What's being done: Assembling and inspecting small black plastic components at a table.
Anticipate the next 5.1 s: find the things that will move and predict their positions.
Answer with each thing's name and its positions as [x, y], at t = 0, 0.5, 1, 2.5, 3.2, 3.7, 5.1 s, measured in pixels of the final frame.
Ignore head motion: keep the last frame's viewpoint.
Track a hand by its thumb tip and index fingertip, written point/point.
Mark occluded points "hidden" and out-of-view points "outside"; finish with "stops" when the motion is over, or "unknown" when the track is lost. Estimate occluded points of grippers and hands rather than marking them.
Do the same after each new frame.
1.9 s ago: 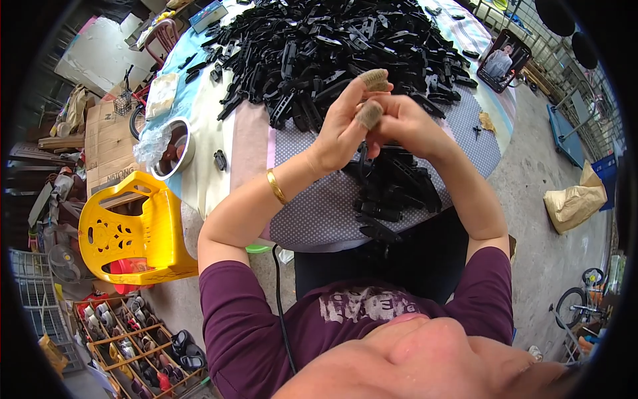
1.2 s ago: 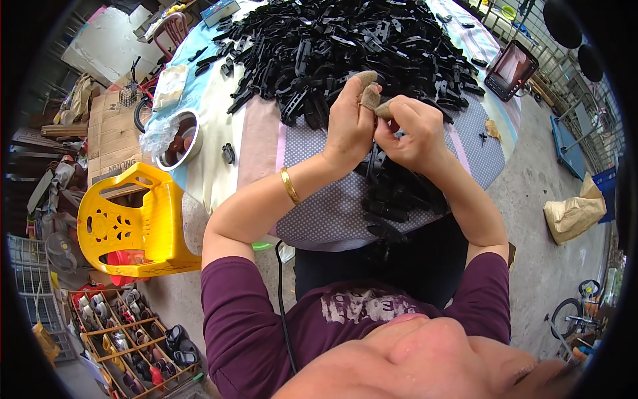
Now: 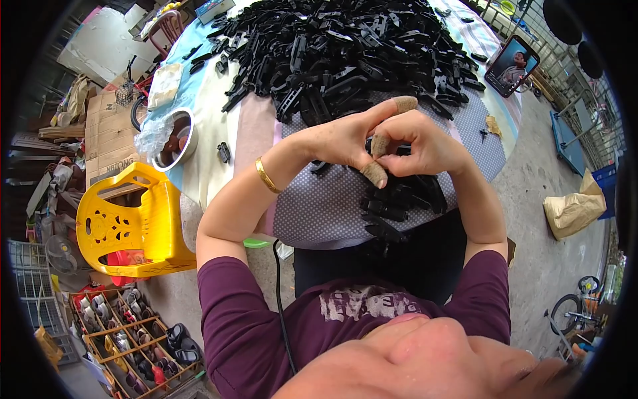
black plastic component: hidden [374, 117] [365, 91] [357, 94] hidden hidden hidden
left hand: [382, 192]/[410, 100] [378, 91]/[383, 92] [372, 90]/[376, 70] [354, 101]/[355, 77] [381, 157]/[386, 126] [347, 125]/[352, 112] [358, 109]/[360, 89]
right hand: [382, 163]/[381, 157] [415, 94]/[420, 84] [372, 79]/[368, 75] [365, 98]/[362, 67] [389, 67]/[388, 60] [371, 88]/[367, 75] [367, 101]/[357, 88]

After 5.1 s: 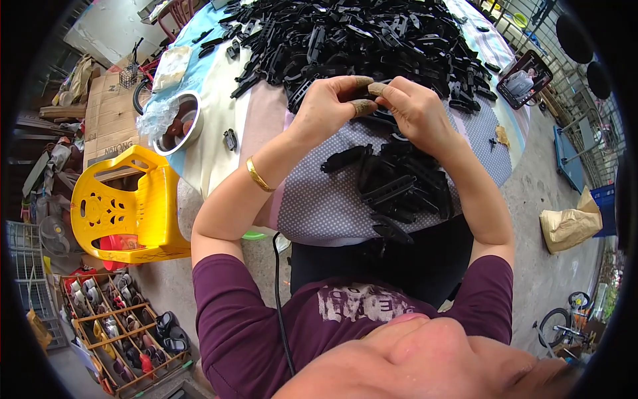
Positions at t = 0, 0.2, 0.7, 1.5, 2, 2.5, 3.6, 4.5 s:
black plastic component: [357, 94] [359, 92] [375, 93] hidden hidden hidden hidden hidden
black plastic component: hidden hidden hidden hidden [360, 89] [374, 91] hidden hidden
small black plastic clip: hidden hidden hidden hidden [386, 76] [382, 91] hidden hidden
black plastic component: hidden hidden hidden hidden hidden hidden [402, 114] [397, 94]
left hand: [374, 106]/[377, 87] [367, 106]/[371, 84] [368, 107]/[375, 79] [367, 124]/[370, 116] [366, 99]/[367, 77] [365, 90]/[370, 78] [381, 122]/[401, 104] [376, 97]/[380, 89]
right hand: [384, 100]/[375, 85] [381, 101]/[376, 78] [388, 104]/[388, 82] [413, 101]/[415, 95] [393, 85]/[390, 65] [382, 98]/[379, 71] [457, 112]/[453, 104] [398, 104]/[391, 79]

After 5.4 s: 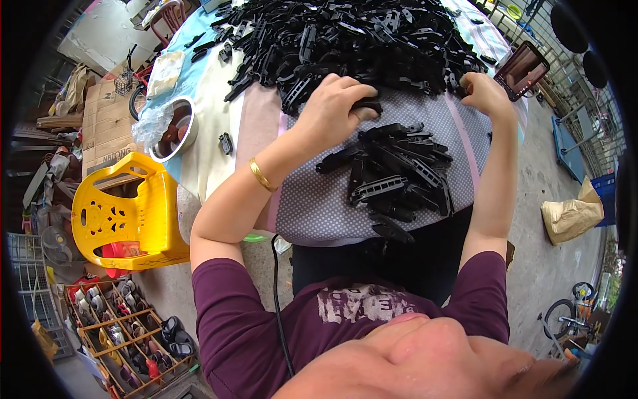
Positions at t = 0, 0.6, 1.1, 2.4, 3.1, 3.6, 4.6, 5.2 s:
black plastic component: [367, 105] [361, 81] [363, 83] [378, 121] [378, 121] [378, 121] hidden hidden
black plastic component: hidden hidden hidden hidden [366, 85] [362, 88] hidden [380, 125]
left hand: [373, 116]/[376, 96] [360, 87]/[358, 66] [356, 82]/[352, 71] [359, 106]/[367, 92] [357, 91]/[369, 76] [366, 95]/[369, 79] [398, 154]/[408, 135] [409, 106]/[411, 91]
right hand: [463, 101]/[462, 84] [385, 76]/[378, 71] [373, 90]/[375, 71] [452, 86]/[443, 75] [379, 84]/[372, 71] [375, 99]/[375, 81] [411, 88]/[403, 78] [435, 79]/[432, 67]

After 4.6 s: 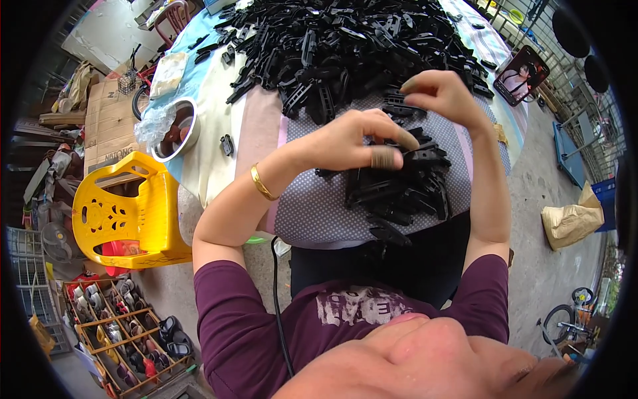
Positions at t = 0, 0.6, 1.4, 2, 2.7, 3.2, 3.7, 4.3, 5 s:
black plastic component: hidden [421, 99] [384, 85] [383, 78] [391, 126] [391, 126] [391, 126] hidden hidden
black plastic component: hidden hidden hidden hidden [384, 97] [377, 81] [380, 83] [405, 127] [403, 122]
left hand: [396, 157]/[407, 138] [409, 110]/[411, 96] [375, 89]/[379, 72] [379, 86]/[381, 60] [370, 104]/[380, 83] [374, 90]/[376, 74] [380, 89]/[384, 69] [406, 124]/[412, 119] [368, 66]/[372, 62]
right hand: [411, 93]/[403, 82] [435, 83]/[432, 71] [390, 95]/[393, 82] [391, 97]/[386, 75] [401, 104]/[399, 91] [386, 89]/[387, 74] [390, 99]/[385, 76] [422, 77]/[423, 66] [406, 74]/[396, 59]

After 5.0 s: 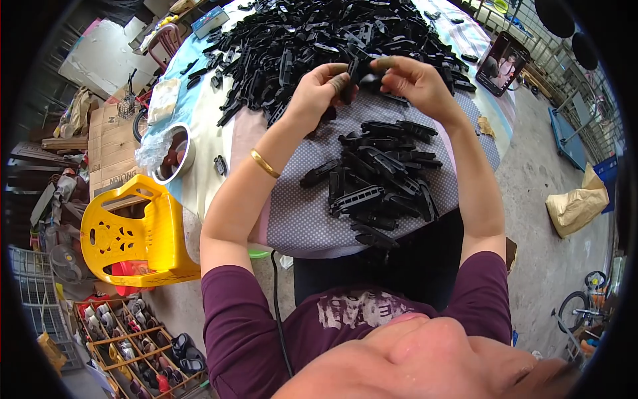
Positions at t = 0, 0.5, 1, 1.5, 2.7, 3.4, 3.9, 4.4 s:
black plastic component: [351, 80] [354, 82] [377, 88] [392, 123] [382, 122] [382, 122] hidden hidden
black plastic component: hidden hidden hidden hidden [362, 99] [371, 88] [394, 132] [413, 175]
small pile of black plastic components: [382, 182] [382, 182] [382, 182] [382, 182] [382, 182] [382, 182] [383, 195] [381, 216]
left hand: [345, 77]/[351, 72] [363, 85]/[365, 79] [367, 97]/[366, 80] [385, 115]/[390, 119] [362, 106]/[367, 95] [367, 95]/[368, 83] [383, 132]/[381, 130] [404, 159]/[408, 156]
right hand: [381, 80]/[371, 66] [370, 86]/[369, 72] [378, 103]/[371, 76] [391, 102]/[394, 88] [379, 97]/[375, 89] [378, 102]/[375, 85] [382, 103]/[394, 89] [416, 96]/[418, 81]

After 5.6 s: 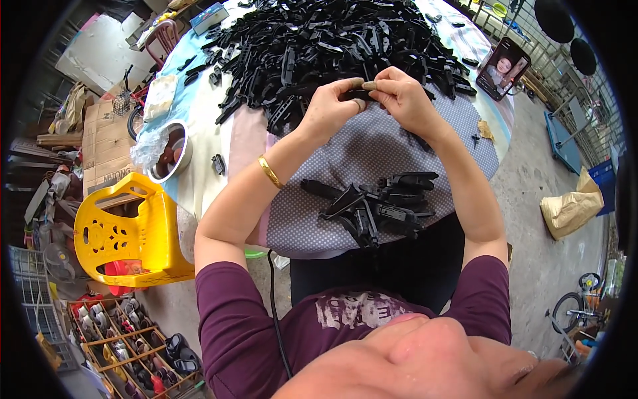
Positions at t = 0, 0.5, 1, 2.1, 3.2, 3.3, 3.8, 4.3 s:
black plastic component: [356, 96] [367, 88] [386, 164] [379, 169] stops
black plastic component: hidden hidden hidden [351, 92] [373, 95] [372, 106] [375, 132] [380, 136]
left hand: [359, 103]/[364, 85] [364, 94]/[367, 77] [397, 158]/[398, 149] [341, 77]/[352, 81] [366, 110]/[362, 90] [373, 122]/[366, 103] [374, 144]/[375, 121] [375, 147]/[378, 126]
right hand: [372, 93]/[367, 85] [376, 103]/[373, 82] [447, 65]/[455, 62] [370, 98]/[360, 85] [376, 102]/[369, 80] [395, 85]/[388, 73] [568, 317]/[521, 343] [558, 355]/[509, 363]

